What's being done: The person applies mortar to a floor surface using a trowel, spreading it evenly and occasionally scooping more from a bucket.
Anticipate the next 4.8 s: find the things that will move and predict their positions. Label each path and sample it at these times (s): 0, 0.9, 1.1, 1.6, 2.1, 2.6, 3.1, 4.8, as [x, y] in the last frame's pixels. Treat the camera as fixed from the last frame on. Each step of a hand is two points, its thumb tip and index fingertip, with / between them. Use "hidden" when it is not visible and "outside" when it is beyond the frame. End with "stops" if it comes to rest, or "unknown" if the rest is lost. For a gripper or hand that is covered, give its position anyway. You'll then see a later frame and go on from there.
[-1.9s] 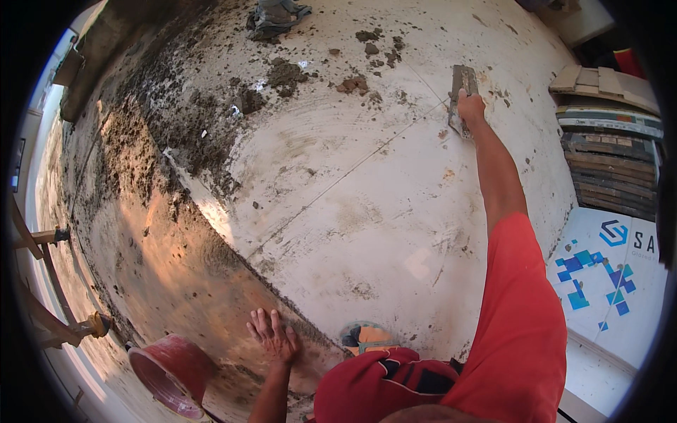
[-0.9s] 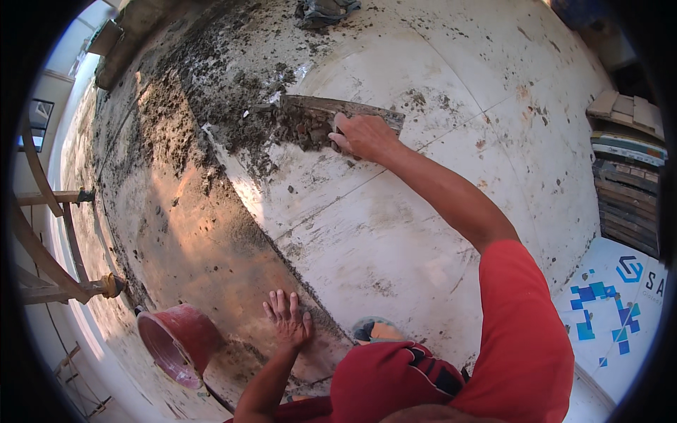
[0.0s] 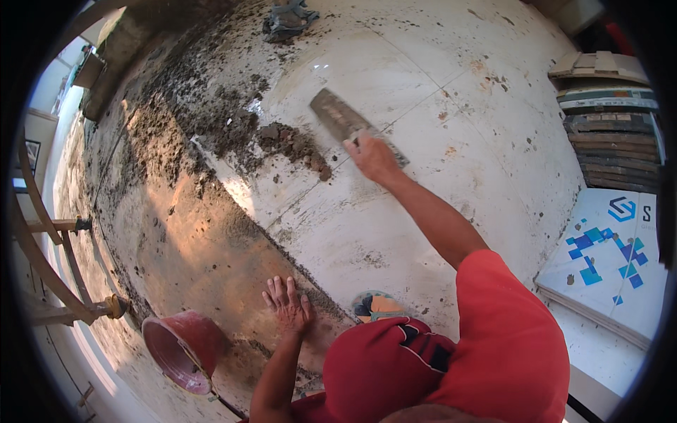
rectangular metal trowel: [354, 129] [261, 53] [223, 66] [213, 104] [274, 149] [301, 66] [265, 118] [229, 178]
left hand: [305, 297]/[290, 279] [267, 235]/[247, 225] [271, 235]/[250, 226] [269, 235]/[251, 226] [254, 238]/[237, 229] [261, 236]/[243, 227] [261, 238]/[245, 228] [235, 246]/[214, 245]
right hand: [348, 142]/[362, 146] [262, 57]/[277, 52] [223, 71]/[236, 63] [221, 109]/[232, 96] [286, 160]/[295, 145] [301, 64]/[319, 64] [270, 128]/[283, 119] [246, 183]/[247, 167]

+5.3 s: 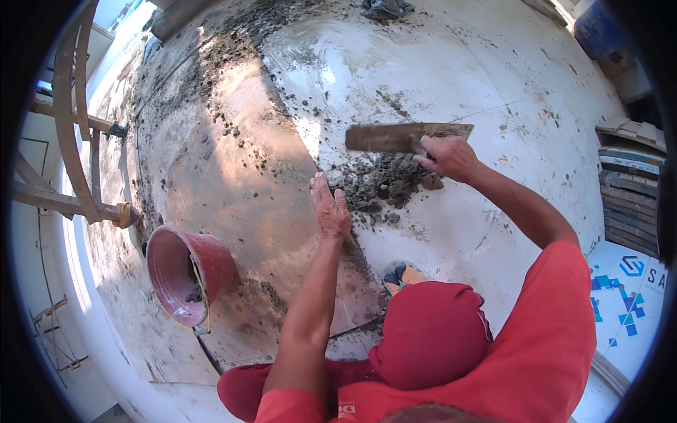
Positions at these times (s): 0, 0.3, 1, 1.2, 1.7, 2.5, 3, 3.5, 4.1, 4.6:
rectangular metal trowel: [407, 137] [478, 143] [392, 175] [385, 182] [283, 200] [356, 232] [382, 173] [447, 105] [432, 170] [355, 161]
left hand: [340, 190]/[322, 173] [357, 180]/[339, 162] [374, 170]/[355, 156] [362, 171]/[353, 160] [245, 213]/[239, 194] [174, 259]/[159, 250] [326, 222]/[301, 207] unknown
right hand: [419, 159]/[430, 148] [476, 145]/[483, 152] [395, 184]/[405, 190] [388, 191]/[398, 200] [289, 211]/[309, 208] [370, 257]/[376, 244] [396, 194]/[401, 181] [445, 102]/[453, 112] [425, 181]/[434, 188] [355, 176]/[366, 180]

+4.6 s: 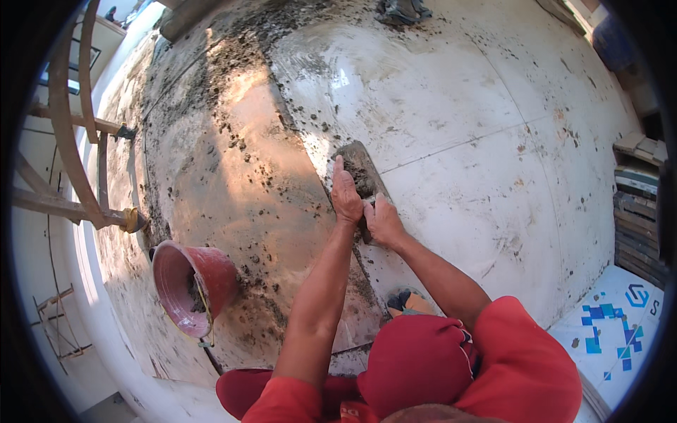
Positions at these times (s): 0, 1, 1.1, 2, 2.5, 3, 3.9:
rectangular metal trowel: [365, 185] [182, 254] [184, 263] [228, 235] [173, 256] [263, 220] [267, 251]
red plastic bucket: [194, 287] [196, 278] [196, 277] [198, 273] [198, 278] [197, 276] [179, 285]
left hand: [345, 169]/[339, 154] [162, 303]/[163, 309] [167, 295]/[168, 299] [177, 301]/[176, 302] [177, 302]/[176, 303] [175, 300]/[175, 301] [246, 353]/[236, 350]
right hand: [364, 201]/[375, 204] [203, 260]/[187, 255] [199, 267]/[182, 261] [242, 240]/[227, 230] [172, 255]/[188, 237] [264, 223]/[283, 202] [284, 262]/[285, 247]

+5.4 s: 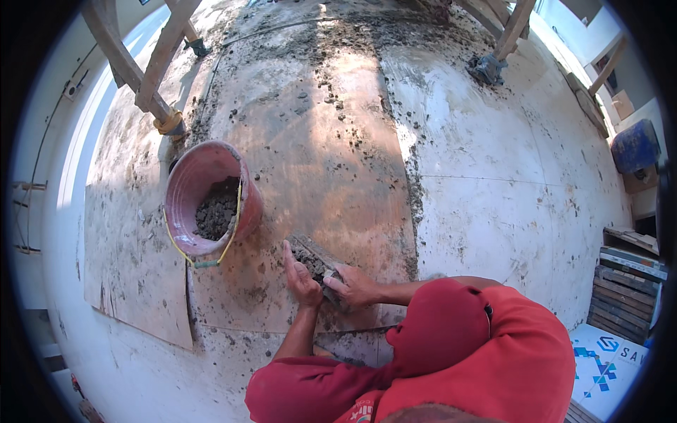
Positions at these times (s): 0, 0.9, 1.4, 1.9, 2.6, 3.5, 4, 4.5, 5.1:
rectangular metal trowel: [320, 266] [229, 155] [395, 92] [405, 87] [391, 53] [379, 38] [346, 37] [248, 114] [411, 63]
left hand: [299, 263]/[288, 243] [255, 212]/[242, 211] [254, 218]/[223, 194] [361, 160]/[355, 154] [355, 139]/[341, 123] [360, 144]/[344, 128] [360, 134]/[345, 122] [356, 136]/[341, 121] [354, 123]/[342, 114]
right hand: [326, 284]/[330, 275] [245, 172]/[235, 163] [402, 102]/[411, 82] [404, 79]/[410, 81] [390, 44]/[395, 44] [376, 27]/[382, 28] [357, 36]/[358, 32] [256, 137]/[248, 132] [410, 56]/[414, 58]

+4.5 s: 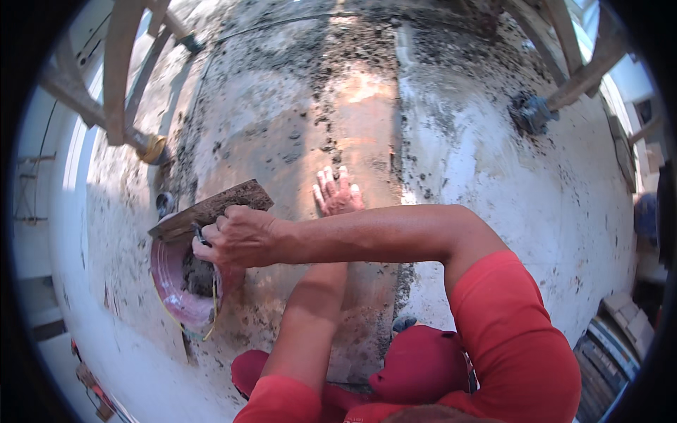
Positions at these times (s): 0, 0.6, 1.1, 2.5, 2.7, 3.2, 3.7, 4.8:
rectangular metal trowel: [209, 211] [441, 93] [427, 52] [225, 207] [398, 128] [448, 72] [437, 52] [227, 172]
left hand: [355, 189]/[340, 169] [355, 176]/[341, 161] [369, 171]/[355, 152] [372, 184]/[359, 164] [383, 171]/[371, 152] [387, 167]/[375, 148] [389, 173]/[377, 153] [369, 163]/[356, 148]
right hand: [220, 244]/[211, 238] [442, 85]/[447, 87] [425, 37]/[431, 38] [237, 237]/[226, 224] [409, 138]/[411, 129] [449, 61]/[455, 62] [433, 38]/[438, 39] [247, 205]/[245, 194]

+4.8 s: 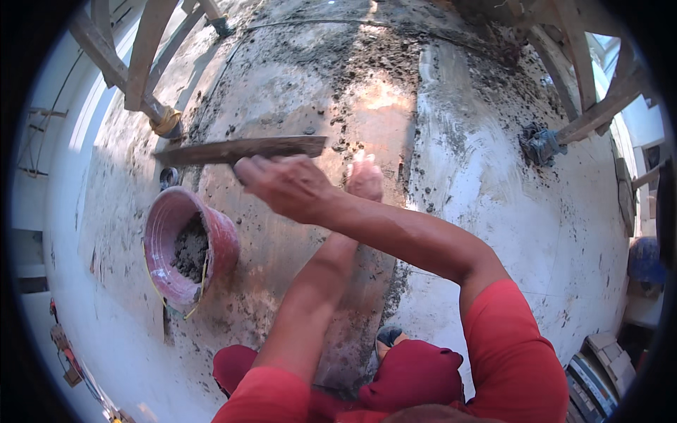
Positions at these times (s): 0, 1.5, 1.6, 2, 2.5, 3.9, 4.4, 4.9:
rectangular metal trowel: [241, 151] [370, 57] [371, 60] [353, 131] [405, 104] [318, 138] [347, 215] [388, 227]
right hand: [254, 187]/[255, 176] [368, 65]/[382, 71] [366, 68]/[380, 74] [350, 146]/[365, 146] [401, 98]/[417, 105] [324, 158]/[337, 147] [352, 237]/[366, 231] [378, 244]/[390, 250]

